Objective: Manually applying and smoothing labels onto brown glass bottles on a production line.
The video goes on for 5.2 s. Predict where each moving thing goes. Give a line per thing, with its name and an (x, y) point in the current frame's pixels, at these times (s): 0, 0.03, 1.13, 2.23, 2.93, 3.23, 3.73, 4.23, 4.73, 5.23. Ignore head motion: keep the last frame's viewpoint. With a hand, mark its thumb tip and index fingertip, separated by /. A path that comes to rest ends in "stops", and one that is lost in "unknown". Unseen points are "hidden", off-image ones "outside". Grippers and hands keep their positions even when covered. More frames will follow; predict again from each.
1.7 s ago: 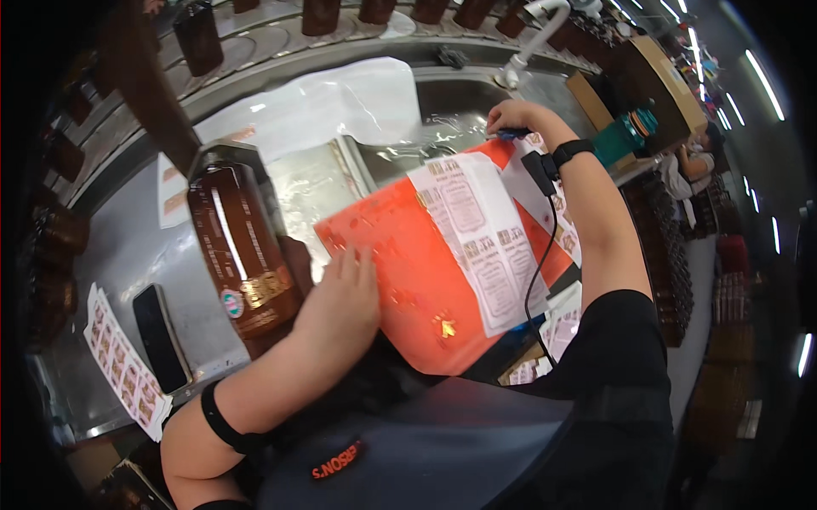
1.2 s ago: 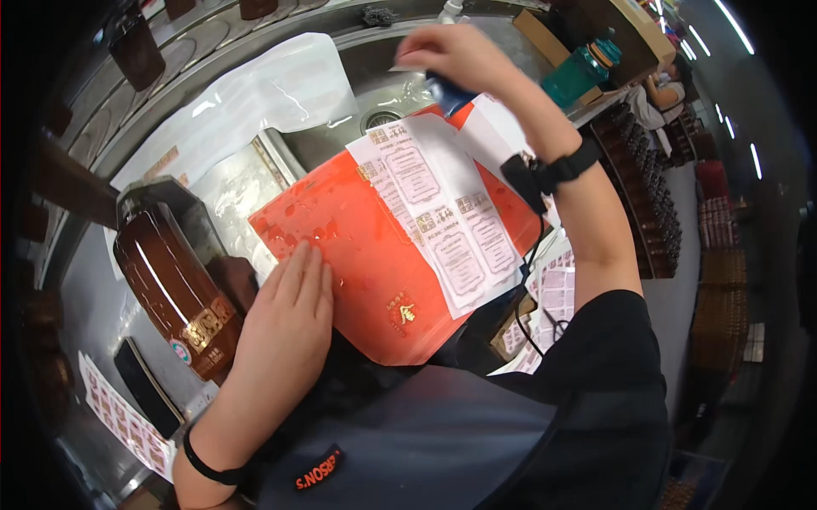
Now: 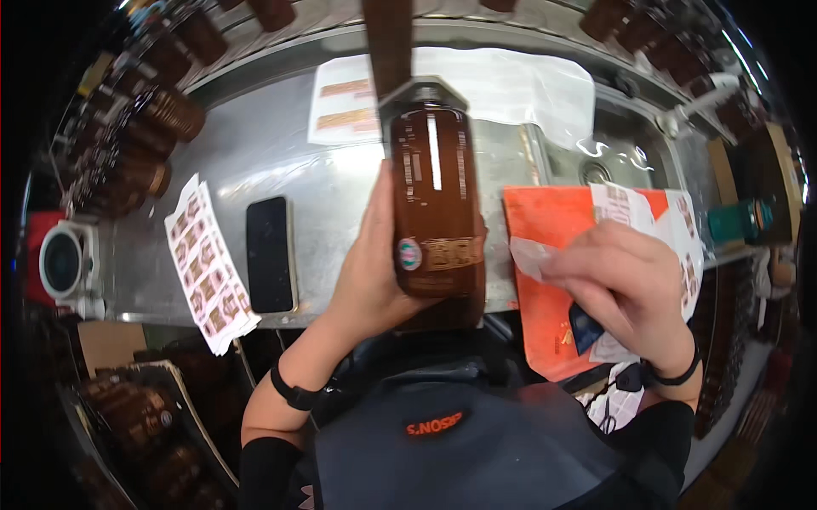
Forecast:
blue squeegee card: (583, 329) (580, 336) (501, 193) (500, 191) (512, 160) (513, 206) (506, 195) stops
decal with large gold characters: (531, 259) (522, 263) (452, 174) (447, 175) (446, 172) (446, 180) stops
left hand: (461, 284)/(392, 162) (460, 282)/(390, 162) (451, 215)/(398, 130) unknown
right hand: (552, 275)/(541, 259) (549, 286)/(538, 269) (453, 139)/(447, 127) (450, 138)/(443, 127) (458, 98)/(461, 75) (454, 136)/(457, 108) (448, 128)/(449, 111) stops

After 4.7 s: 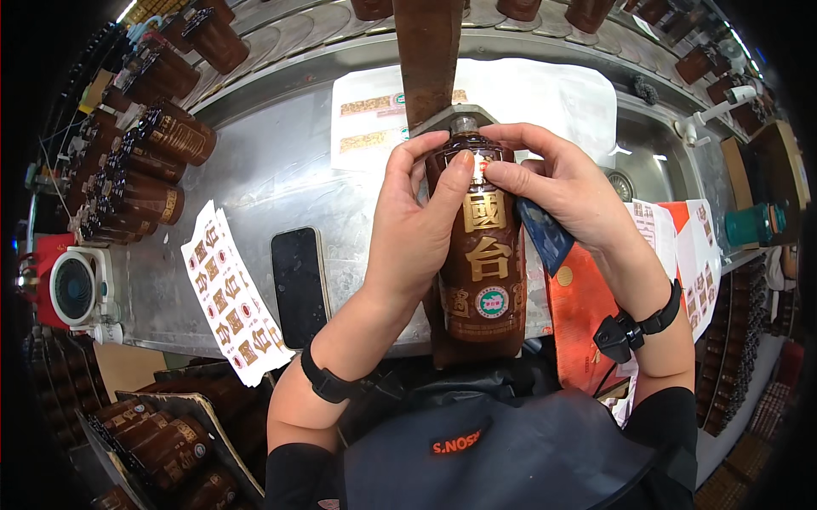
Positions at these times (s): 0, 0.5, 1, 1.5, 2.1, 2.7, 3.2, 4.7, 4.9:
blue squeegee card: (545, 236) (547, 236) (547, 234) (561, 123) (561, 209) (556, 295) (557, 286) (578, 212) (521, 257)
decal with large gold characters: (485, 217) (486, 216) (488, 217) (490, 215) (491, 210) (494, 205) (497, 203) (494, 206) (491, 206)
left hand: (464, 159)/(451, 139) (464, 161)/(450, 140) (462, 165)/(449, 142) (466, 172)/(448, 142) (452, 216)/(426, 159) (475, 247)/(434, 180) (474, 241)/(438, 179) (497, 280)/(438, 183) (503, 345)/(425, 187)
right hand: (487, 168)/(483, 141) (488, 169)/(483, 141) (497, 160)/(487, 142) (541, 131)/(537, 102) (566, 185)/(553, 158) (516, 252)/(512, 205) (519, 233)/(507, 204) (563, 190)/(552, 153) (521, 249)/(514, 209)

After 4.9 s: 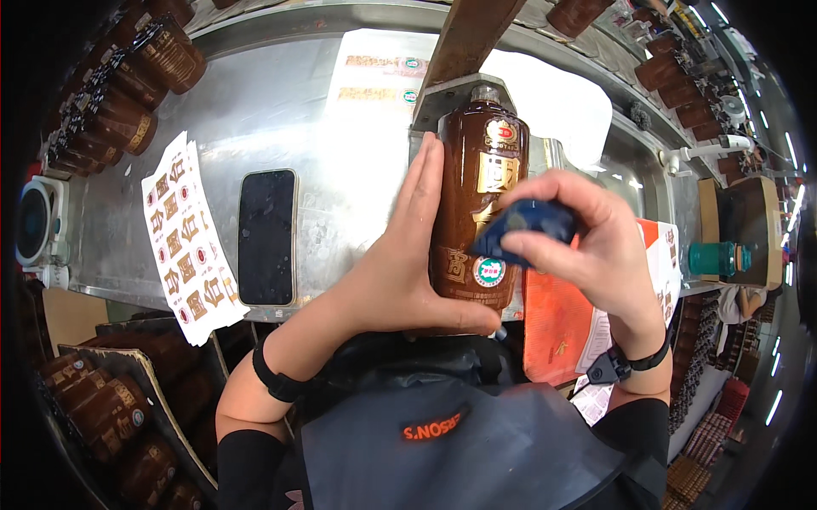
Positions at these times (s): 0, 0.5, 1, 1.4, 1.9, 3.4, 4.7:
brown glass bottle with gold labels: (479, 204) (480, 206) (477, 208) (471, 208) (471, 206) (464, 213) (465, 199)
blue squeegee card: (523, 229) (565, 116) (513, 155) (512, 179) (509, 209) (508, 167) (625, 192)
decal with large gold characters: (498, 176) (498, 184) (492, 199) (485, 189) (473, 184) (458, 198) (453, 175)
left hand: (487, 320)/(431, 146) (480, 325)/(444, 147) (475, 315)/(440, 143) (473, 318)/(439, 150) (466, 307)/(436, 149) (465, 312)/(432, 155) (466, 301)/(446, 171)
right hand: (526, 221)/(523, 183) (525, 154)/(529, 122) (524, 149)/(523, 122) (516, 272)/(495, 248) (542, 236)/(528, 219) (543, 138)/(545, 111) (607, 173)/(609, 172)

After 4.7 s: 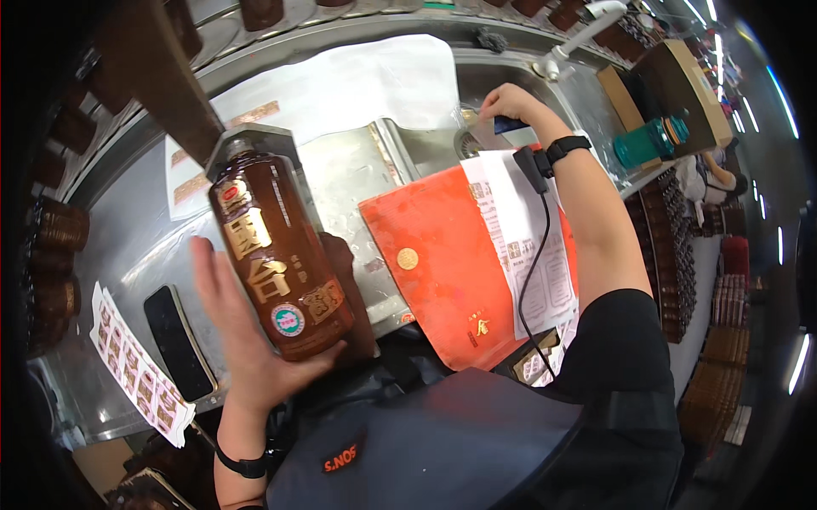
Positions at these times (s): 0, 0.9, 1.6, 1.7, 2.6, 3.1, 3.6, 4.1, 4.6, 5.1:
brown glass bottle with gold labels: (274, 252) (278, 256) (295, 251) (295, 252) (291, 250) (290, 247) (289, 246) (298, 242) (294, 246) (285, 250)
blue squeegee card: (509, 124) (373, 239) (375, 193) (377, 191) (388, 306) (393, 287) (392, 283) (396, 277) (394, 276) (386, 268)
decal with fine gold text: (483, 131) (304, 272) (301, 224) (301, 225) (298, 233) (299, 233) (297, 230) (307, 228) (303, 228) (287, 237)
left hand: (336, 335)/(233, 247) (343, 341)/(228, 234) (275, 209)/(229, 177) (275, 210)/(229, 178) (287, 245)/(242, 189) (273, 238)/(253, 185) (271, 237)/(253, 183) (275, 238)/(262, 183) (279, 246)/(259, 184) (273, 241)/(262, 191)
right hand: (480, 114)/(484, 113) (299, 223)/(288, 205) (310, 166)/(296, 129) (312, 161)/(302, 127) (325, 285)/(316, 198) (319, 256)/(317, 192) (325, 252)/(318, 193) (331, 251)/(328, 189) (329, 243)/(323, 191) (309, 234)/(309, 201)

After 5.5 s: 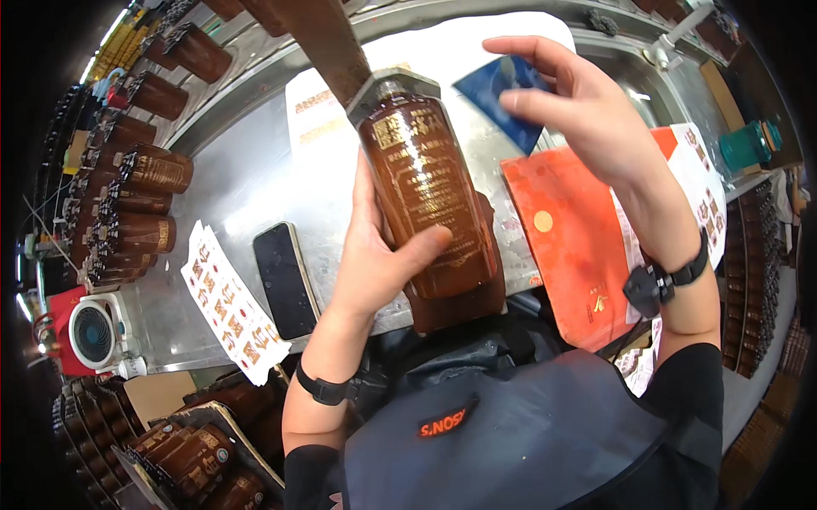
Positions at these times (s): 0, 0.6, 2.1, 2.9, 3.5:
brown glass bottle with gold labels: (428, 191) (429, 208) (427, 191) (426, 203) (424, 202)
blue squeegee card: (506, 99) (384, 164) (424, 327) (436, 205) (441, 46)
decal with fine gold text: (428, 182) (440, 211) (444, 186) (422, 194) (434, 192)
left hand: (446, 229)/(382, 140) (455, 246)/(374, 152) (457, 275)/(366, 173) (453, 293)/(377, 182) (452, 293)/(371, 182)
right hand: (504, 91)/(484, 59) (397, 173)/(373, 151) (458, 252)/(457, 241) (468, 223)/(456, 217) (445, 150)/(429, 145)

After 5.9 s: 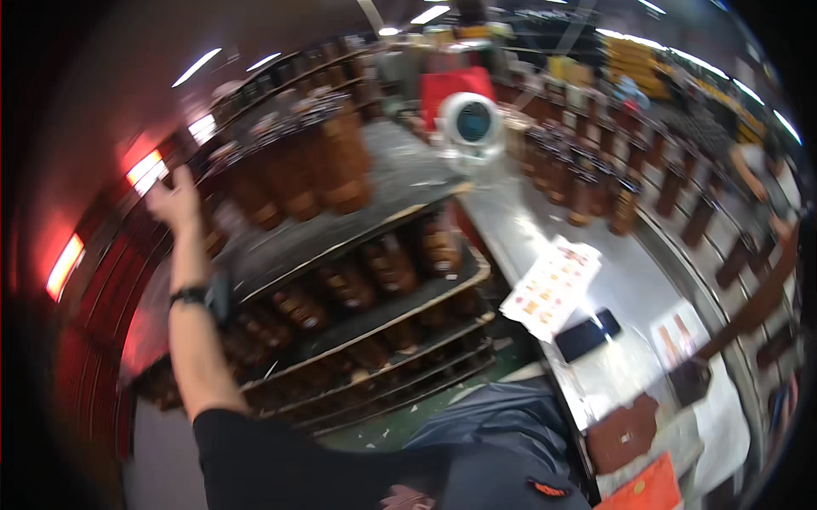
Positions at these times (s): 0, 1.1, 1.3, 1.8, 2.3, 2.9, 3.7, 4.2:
plain brown glass bottle: hidden (753, 368) (680, 420) (644, 409) (652, 404) stops
blue squeegee card: hidden (768, 405) (717, 432) (668, 443) (672, 438) (700, 391) (723, 376) (716, 444)
gold strip decal with green emblem: (678, 315) (678, 315) (678, 315) (678, 315) (678, 315) (678, 315) (694, 326) (686, 418)
left hand: (169, 170)/(148, 187) (674, 418)/(718, 335) (668, 449)/(701, 364) (667, 388)/(671, 389) (677, 383)/(678, 384) (648, 381)/(652, 375) (641, 358)/(650, 358) (667, 448)/(728, 400)

